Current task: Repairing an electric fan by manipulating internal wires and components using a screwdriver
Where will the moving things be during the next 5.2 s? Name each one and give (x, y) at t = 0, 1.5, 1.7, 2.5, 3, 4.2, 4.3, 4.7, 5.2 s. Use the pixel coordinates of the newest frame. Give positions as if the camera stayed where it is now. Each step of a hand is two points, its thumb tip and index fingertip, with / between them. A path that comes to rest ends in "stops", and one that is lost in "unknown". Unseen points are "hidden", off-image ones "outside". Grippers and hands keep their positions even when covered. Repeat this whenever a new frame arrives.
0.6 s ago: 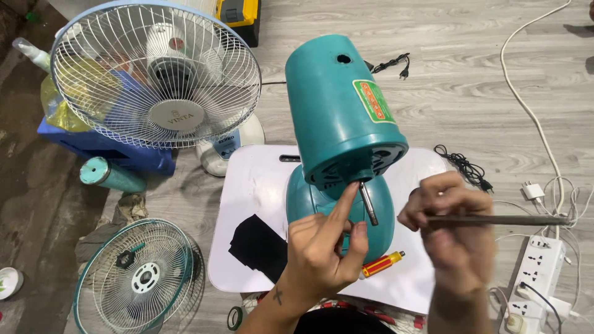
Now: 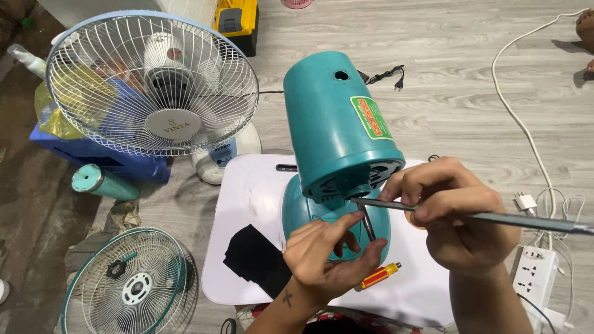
long metal screwdriver: (473, 214) (400, 221) (398, 211) (395, 210) (389, 223) (497, 242) (497, 255) (465, 258) (465, 252)
left hand: (381, 235)/(361, 214) (375, 237)/(351, 193) (375, 236)/(351, 193) (371, 230)/(353, 191) (355, 226)/(354, 193) (369, 243)/(358, 218) (379, 237)/(370, 231) (371, 219)/(374, 214) (372, 227)/(378, 221)
right hand: (411, 210)/(428, 211) (372, 191)/(381, 180) (371, 194)/(383, 189) (369, 215)/(377, 213) (372, 218)/(379, 213) (477, 241)/(460, 231) (501, 258)/(481, 244) (455, 251)/(456, 244) (449, 247)/(458, 240)

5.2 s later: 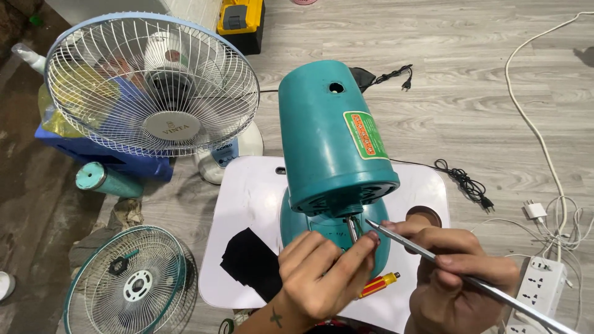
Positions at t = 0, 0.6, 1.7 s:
long metal screwdriver: (464, 276) (470, 275) (420, 237)
left hand: (367, 243)/(372, 237) (377, 254)/(359, 232) (371, 261)/(353, 213)
right hand: (447, 271)/(457, 262) (457, 271)/(455, 256) (362, 236)/(367, 220)

